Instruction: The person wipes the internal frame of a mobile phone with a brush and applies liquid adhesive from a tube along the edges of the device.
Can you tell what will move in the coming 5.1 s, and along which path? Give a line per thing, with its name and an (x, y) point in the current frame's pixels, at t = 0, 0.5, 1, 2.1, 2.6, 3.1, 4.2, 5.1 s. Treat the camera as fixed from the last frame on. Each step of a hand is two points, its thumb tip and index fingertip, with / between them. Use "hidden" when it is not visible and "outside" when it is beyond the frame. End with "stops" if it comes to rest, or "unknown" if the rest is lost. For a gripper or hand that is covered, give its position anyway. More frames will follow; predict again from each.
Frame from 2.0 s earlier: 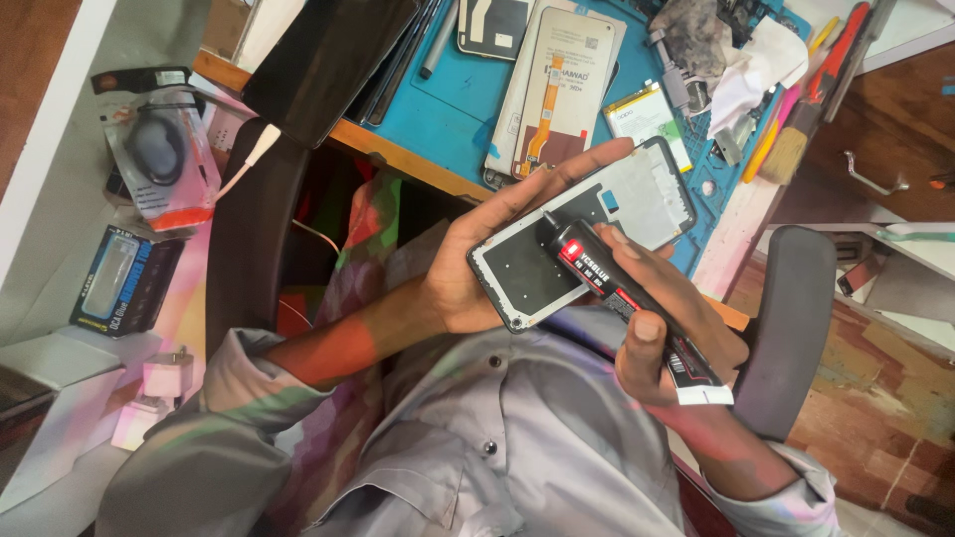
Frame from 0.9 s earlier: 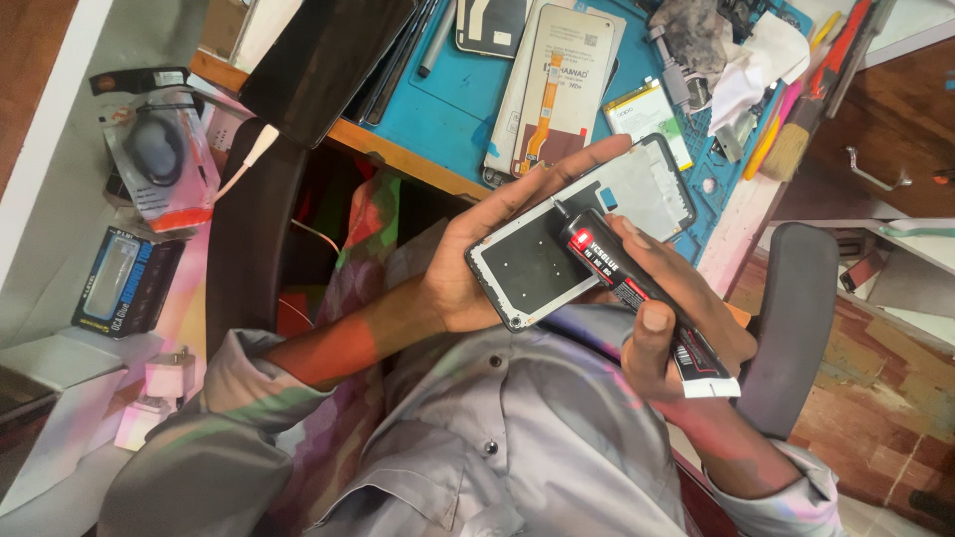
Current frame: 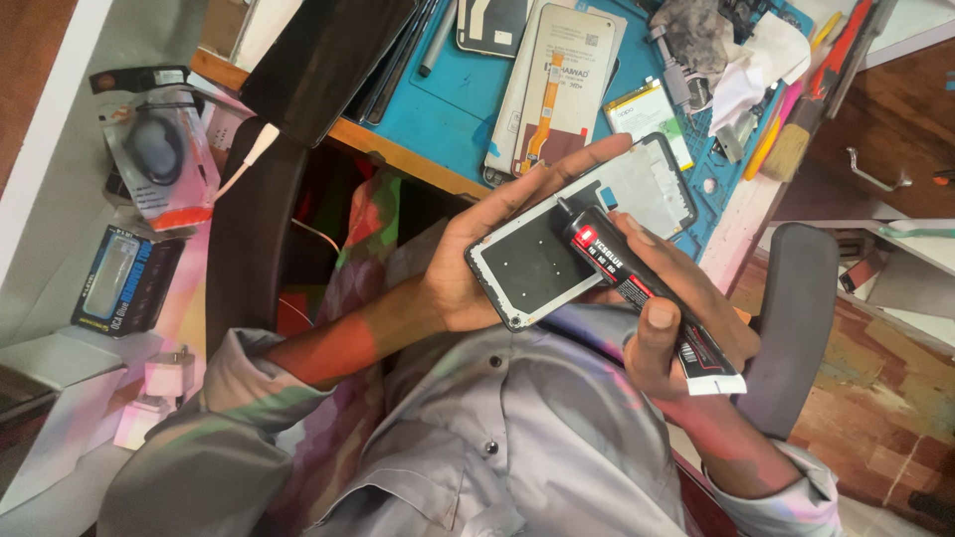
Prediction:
black and red glue tube: (646, 292) (643, 294) (642, 293) (658, 285) (659, 287) (658, 286) (676, 275) (677, 277)
right hand: (655, 297)/(647, 227) (649, 303)/(638, 233) (652, 300)/(638, 233) (665, 289)/(656, 223) (667, 295)/(657, 225) (667, 292)/(657, 225) (683, 278)/(675, 213) (684, 283)/(672, 213)

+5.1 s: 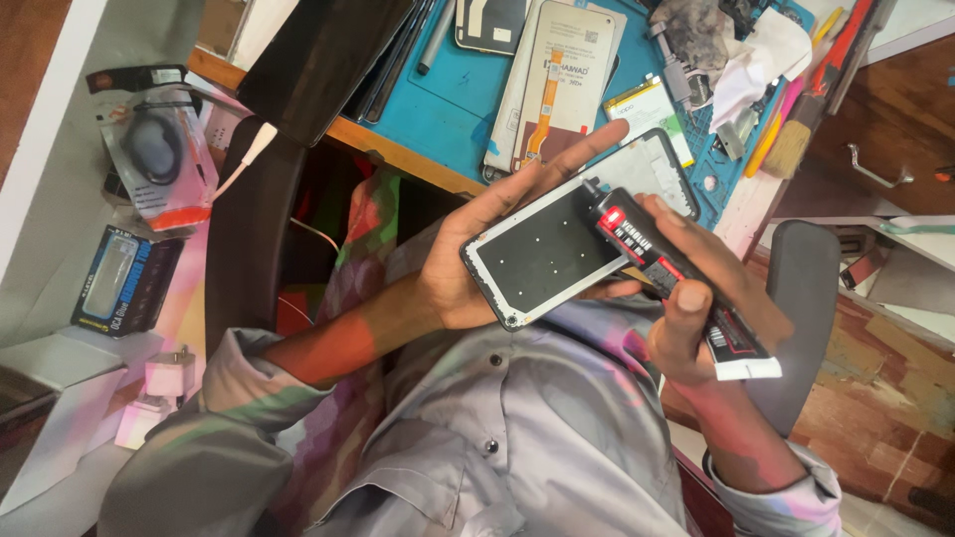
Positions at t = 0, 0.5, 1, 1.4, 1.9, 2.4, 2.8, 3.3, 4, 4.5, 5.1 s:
black and red glue tube: (679, 276) (675, 276) (677, 273) (681, 269) (691, 264) (697, 263) (703, 259) (698, 262) (708, 258) (706, 261) (714, 253)
right hand: (686, 282)/(673, 211) (683, 281)/(672, 212) (686, 280)/(672, 217) (692, 271)/(676, 209) (701, 260)/(688, 200) (705, 264)/(691, 204) (714, 263)/(701, 202) (710, 263)/(698, 201) (724, 259)/(706, 197) (718, 260)/(709, 199) (726, 257)/(715, 193)

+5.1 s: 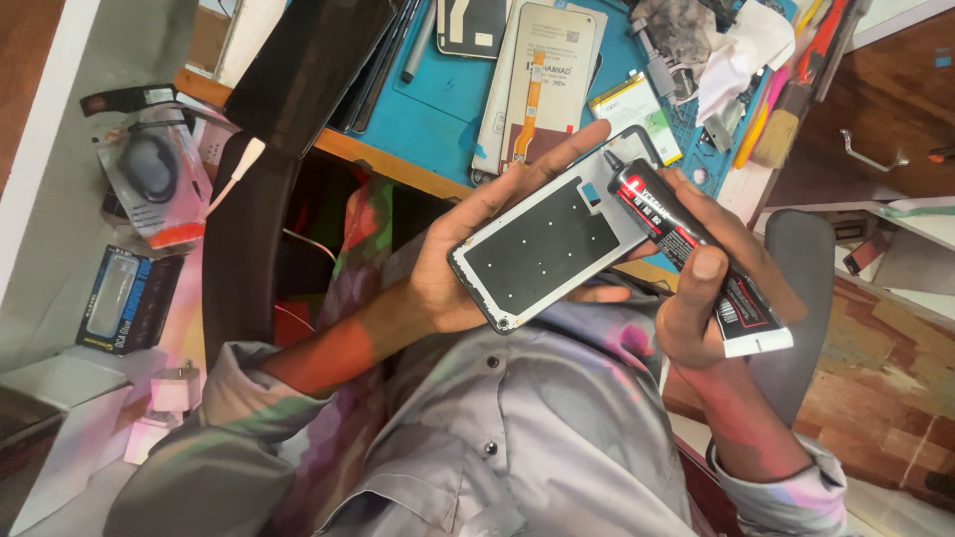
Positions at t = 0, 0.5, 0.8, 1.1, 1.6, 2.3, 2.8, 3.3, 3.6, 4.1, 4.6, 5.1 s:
black and red glue tube: (694, 249) (695, 254) (701, 250) (679, 263) (698, 248) (708, 242) (703, 242) (709, 244) (707, 244) (700, 247) (709, 242) (718, 236)
right hand: (704, 253)/(693, 191) (705, 251)/(693, 192) (707, 251)/(693, 189) (685, 269)/(675, 204) (707, 245)/(694, 189) (717, 242)/(706, 185) (712, 241)/(703, 180) (721, 242)/(708, 181) (719, 240)/(706, 178) (711, 241)/(700, 181) (721, 244)/(705, 183) (731, 236)/(716, 176)

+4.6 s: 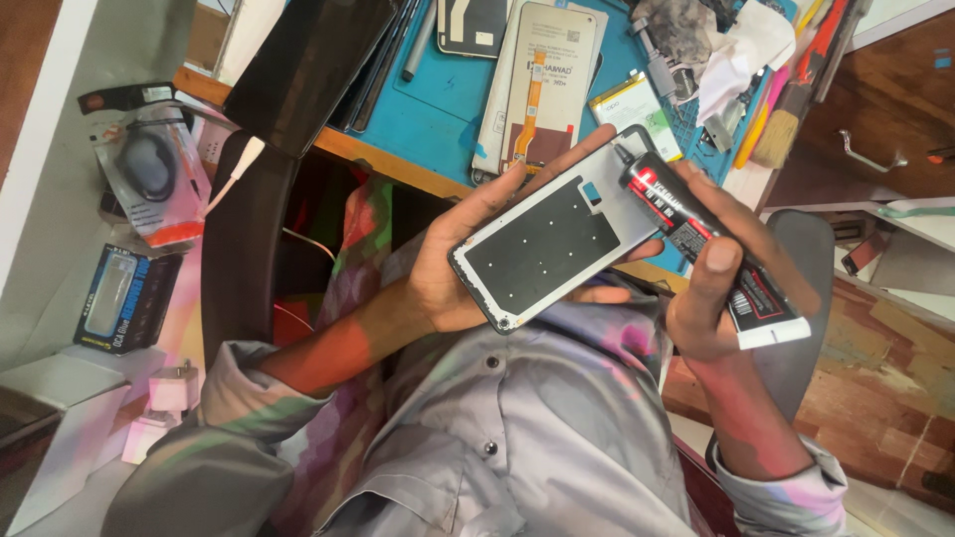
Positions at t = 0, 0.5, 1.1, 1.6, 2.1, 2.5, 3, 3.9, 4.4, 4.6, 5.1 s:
silver and black phone frame: (566, 228) (566, 228) (565, 228) (564, 228) (565, 228) (566, 229) (565, 229) (563, 250) (550, 252) (548, 255) (546, 262)
black and red glue tube: (709, 240) (718, 234) (717, 233) (718, 231) (726, 229) (725, 229) (725, 229) (774, 222) (690, 247) (672, 253) (667, 254)
left hand: (513, 154)/(608, 132) (514, 153)/(608, 131) (513, 153)/(608, 131) (514, 151)/(608, 129) (514, 152)/(610, 130) (514, 152)/(610, 130) (514, 156)/(608, 131) (557, 286)/(600, 145) (524, 162)/(606, 158) (524, 164)/(609, 166) (530, 170)/(618, 174)
right hand: (721, 242)/(704, 181) (730, 234)/(715, 174) (731, 230)/(716, 171) (731, 230)/(716, 174) (740, 225)/(722, 169) (737, 227)/(724, 167) (738, 229)/(725, 167) (837, 227)/(765, 183) (708, 256)/(681, 196) (679, 263)/(671, 198) (669, 264)/(665, 199)

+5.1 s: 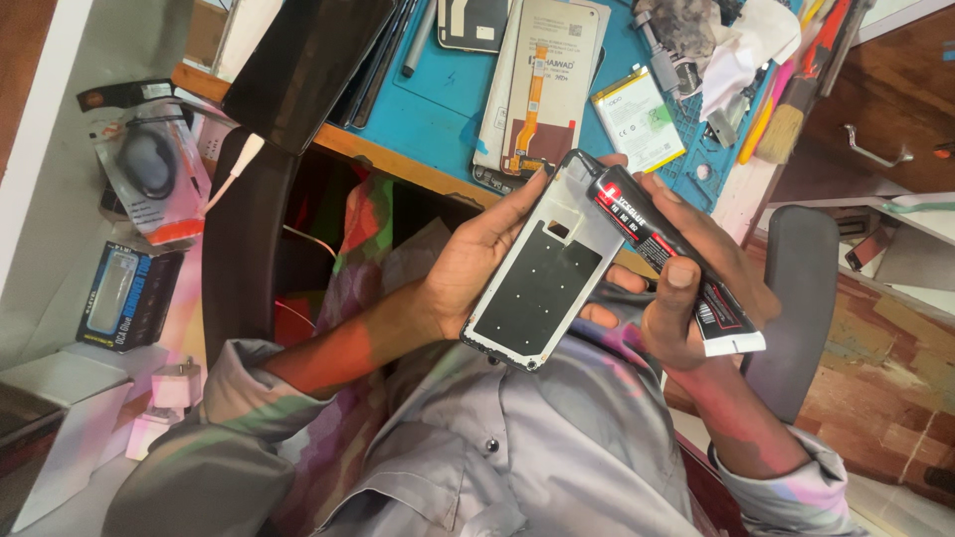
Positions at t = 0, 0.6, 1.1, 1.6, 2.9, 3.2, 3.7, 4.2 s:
left hand: (531, 166)/(621, 170) (533, 171)/(628, 205) (533, 173)/(624, 180) (534, 172)/(631, 203) (528, 173)/(618, 178) (530, 174)/(620, 202) stops

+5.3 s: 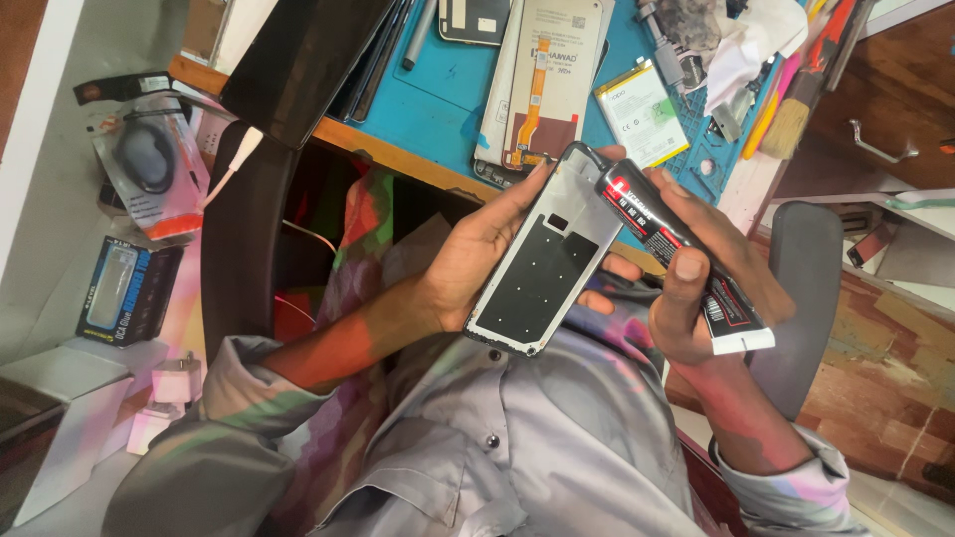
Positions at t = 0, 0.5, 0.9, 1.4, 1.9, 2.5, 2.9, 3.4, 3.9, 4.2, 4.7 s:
silver and black phone frame: (549, 249) (550, 249) (548, 247) (545, 244) (552, 244) (602, 243) (591, 250) (595, 263) stops
black and red glue tube: (677, 248) (678, 248) (681, 248) (681, 249) (718, 251) (740, 212) (780, 244) (676, 296) (663, 300) stops
left hand: (531, 165)/(620, 189) (530, 168)/(619, 191) (527, 161)/(620, 191) (523, 155)/(612, 152) (518, 161)/(595, 135) (579, 295)/(551, 105) (578, 326)/(586, 108) (581, 332)/(601, 139) (579, 336)/(604, 150) stops
right hand: (683, 246)/(678, 187) (683, 254)/(678, 194) (688, 247)/(683, 190) (686, 239)/(680, 186) (745, 251)/(709, 194) (813, 205)/(737, 160) (841, 256)/(782, 191) (680, 295)/(666, 231) (667, 298)/(656, 238) (665, 291)/(656, 232) (665, 288)/(657, 234)

